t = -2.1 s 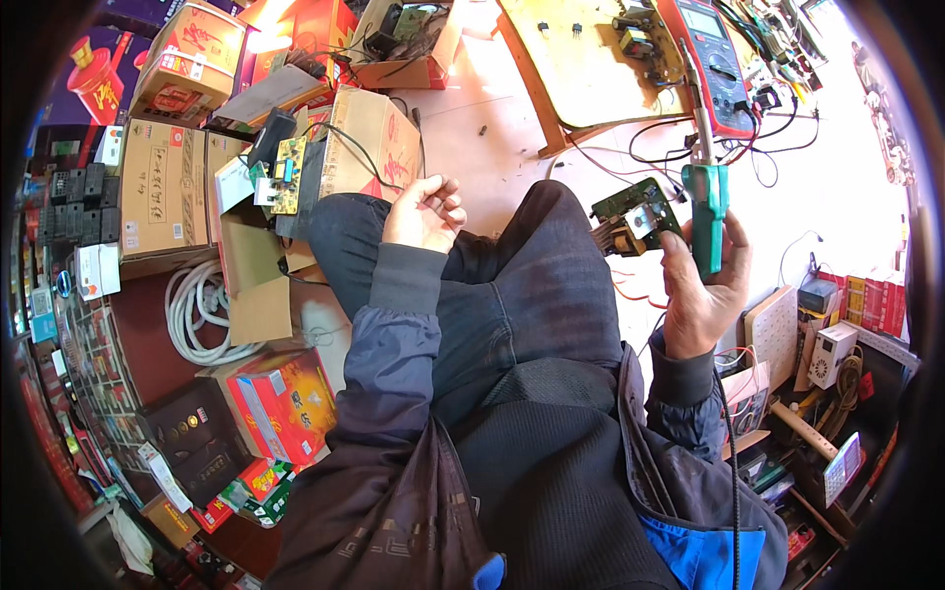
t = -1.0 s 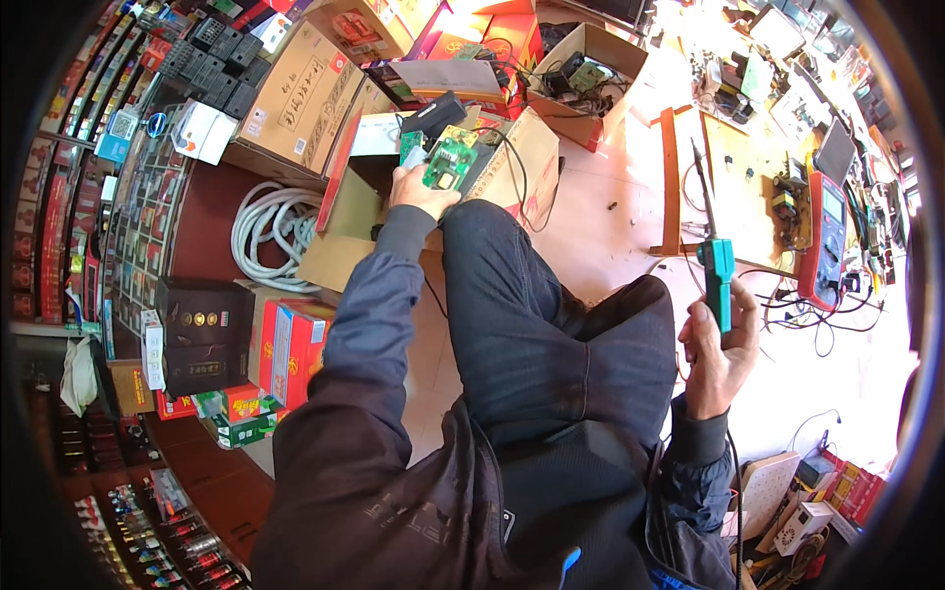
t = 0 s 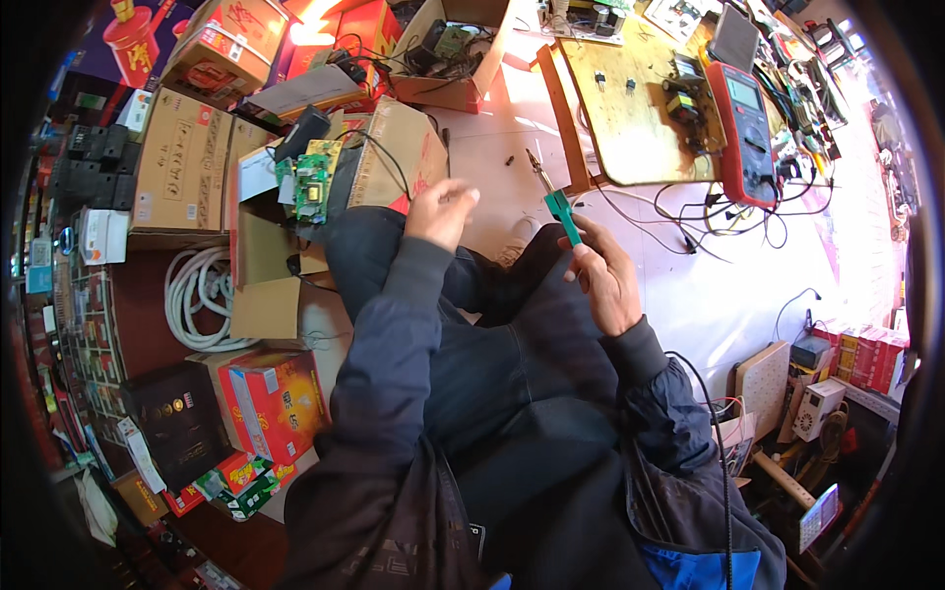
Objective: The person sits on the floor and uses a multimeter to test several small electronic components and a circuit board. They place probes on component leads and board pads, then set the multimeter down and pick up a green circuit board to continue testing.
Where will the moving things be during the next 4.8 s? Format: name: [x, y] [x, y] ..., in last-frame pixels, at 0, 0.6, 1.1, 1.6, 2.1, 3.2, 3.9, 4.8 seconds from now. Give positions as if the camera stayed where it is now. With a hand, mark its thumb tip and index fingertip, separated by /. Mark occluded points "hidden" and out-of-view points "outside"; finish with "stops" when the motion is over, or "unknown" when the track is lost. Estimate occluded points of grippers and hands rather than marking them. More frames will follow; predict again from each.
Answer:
green soldering iron: [558, 206] [488, 190] [489, 200] [489, 192] [468, 198] [712, 284] [636, 283] [632, 282]
small black transistor: hidden [527, 156] [537, 175] [536, 188] hidden [621, 118] stops
left hand: [474, 193]/[471, 192] [502, 204]/[517, 212] [500, 217]/[513, 225] [499, 206]/[512, 212] [481, 210]/[498, 212] [681, 341]/[685, 282] [301, 221]/[304, 245] [298, 234]/[295, 267]
right hand: [582, 249]/[573, 216] [543, 192]/[549, 184] [543, 192]/[539, 179] [535, 193]/[535, 193] [615, 200]/[612, 183] [660, 337]/[680, 303] [628, 311]/[633, 307] [634, 306]/[637, 297]

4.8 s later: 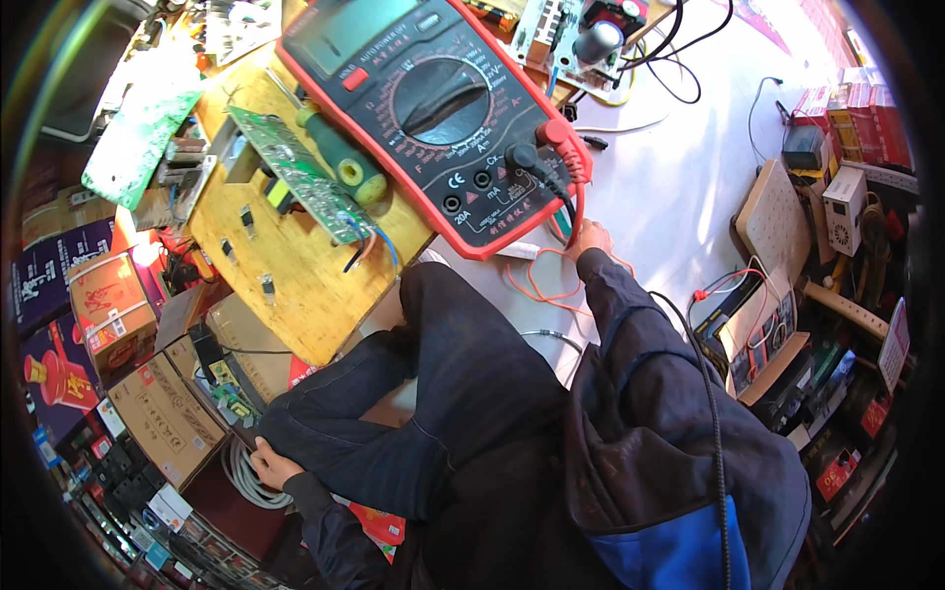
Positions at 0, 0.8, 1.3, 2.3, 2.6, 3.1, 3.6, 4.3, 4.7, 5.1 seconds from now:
red-tipped multimeter probe: hidden hidden hidden hidden hidden hidden hidden [235, 406] [436, 442] [410, 476]
black-tipped multimeter probe: hidden hidden hidden hidden hidden hidden hidden [260, 453] [368, 445] [359, 464]
left hand: [254, 437]/[272, 454] [282, 416]/[287, 415] [314, 385]/[316, 384] [446, 301]/[446, 291] [421, 367]/[419, 338] [432, 435]/[407, 359] [307, 328]/[321, 325] [297, 463]/[308, 443] [442, 510]/[461, 494] [435, 536]/[453, 504]
right hand: [581, 238]/[580, 226] [625, 248]/[629, 213] [587, 183]/[612, 115] [584, 329]/[534, 297] [483, 291]/[469, 277] [409, 304]/[403, 320] [487, 364]/[472, 368] [598, 204]/[587, 177] [428, 457]/[340, 434] [397, 487]/[361, 488]

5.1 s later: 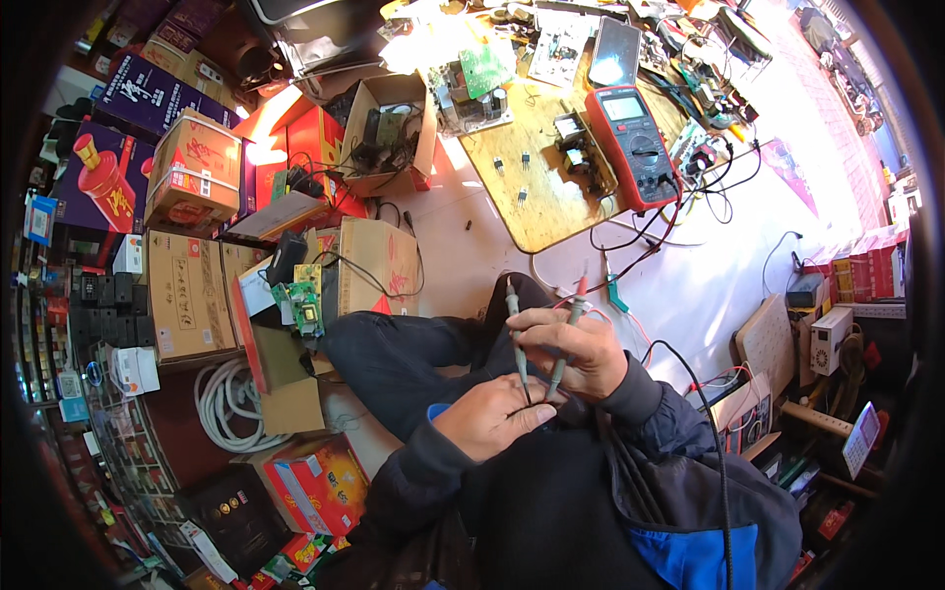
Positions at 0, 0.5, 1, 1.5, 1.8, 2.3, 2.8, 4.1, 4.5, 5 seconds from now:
red-tipped multimeter probe: [569, 332] [570, 329] [579, 347] [607, 276] [579, 242] stops
black-tipped multimeter probe: [517, 330] [518, 326] [514, 334] [447, 250] [454, 235] [458, 233] stops
left hand: [548, 409]/[556, 398] [526, 374]/[531, 381] [512, 321]/[518, 288] [464, 241]/[470, 230] [476, 223]/[480, 217] [477, 221]/[481, 217] [481, 220]/[484, 217] stops
right hand: [537, 357]/[526, 337] [541, 352]/[526, 330] [558, 359]/[530, 332] [580, 256]/[565, 234] [555, 230]/[555, 220] stops

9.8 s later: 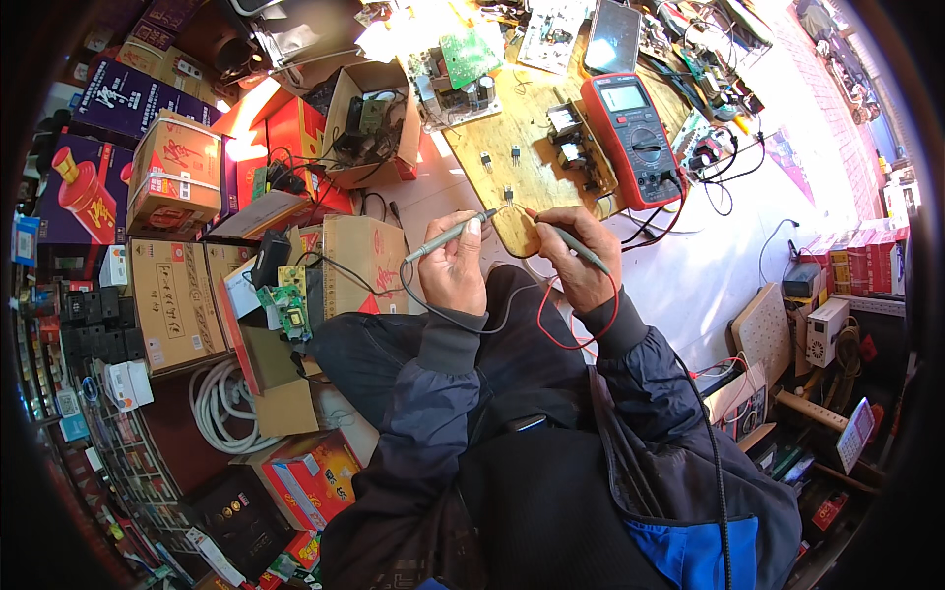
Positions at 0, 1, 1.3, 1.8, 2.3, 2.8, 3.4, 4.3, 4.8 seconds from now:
red-tipped multimeter probe: [571, 240] [572, 241] [572, 241] [571, 241] [571, 240] [570, 239] [571, 239] [585, 260] [514, 292]
black-tipped multimeter probe: [447, 236] [448, 236] [448, 236] [447, 236] [447, 236] hidden hidden [440, 269] [491, 310]
right hand: [543, 231]/[543, 219] [544, 229]/[543, 219] [544, 230]/[543, 220] [545, 229]/[543, 219] [545, 228]/[543, 218] [546, 228]/[544, 218] [545, 229]/[543, 219] [550, 249]/[554, 229] [540, 311]/[512, 274]

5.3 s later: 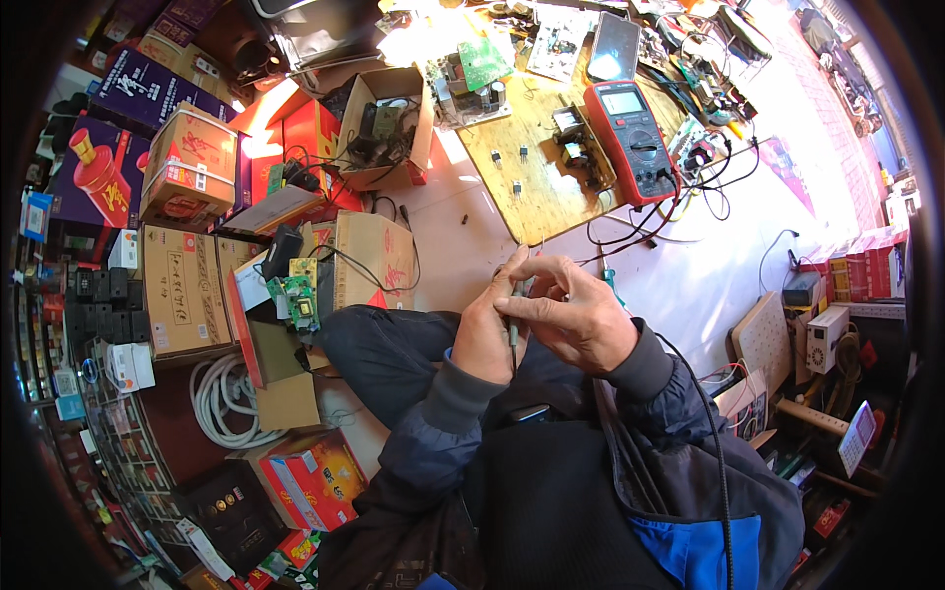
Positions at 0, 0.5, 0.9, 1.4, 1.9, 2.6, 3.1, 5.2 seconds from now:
red-tipped multimeter probe: [527, 280] [516, 286] [457, 269] [448, 231] stops
black-tipped multimeter probe: [515, 310] [574, 269] [600, 245] [587, 220] stops
left hand: [531, 308]/[520, 251] [521, 305]/[511, 244] [465, 270]/[471, 227] [460, 215]/[478, 202] [464, 212]/[480, 204] stops
right hand: [537, 323]/[502, 304] [565, 283]/[570, 263] [587, 245]/[594, 228] [573, 214]/[567, 204] [565, 211]/[563, 209] stops

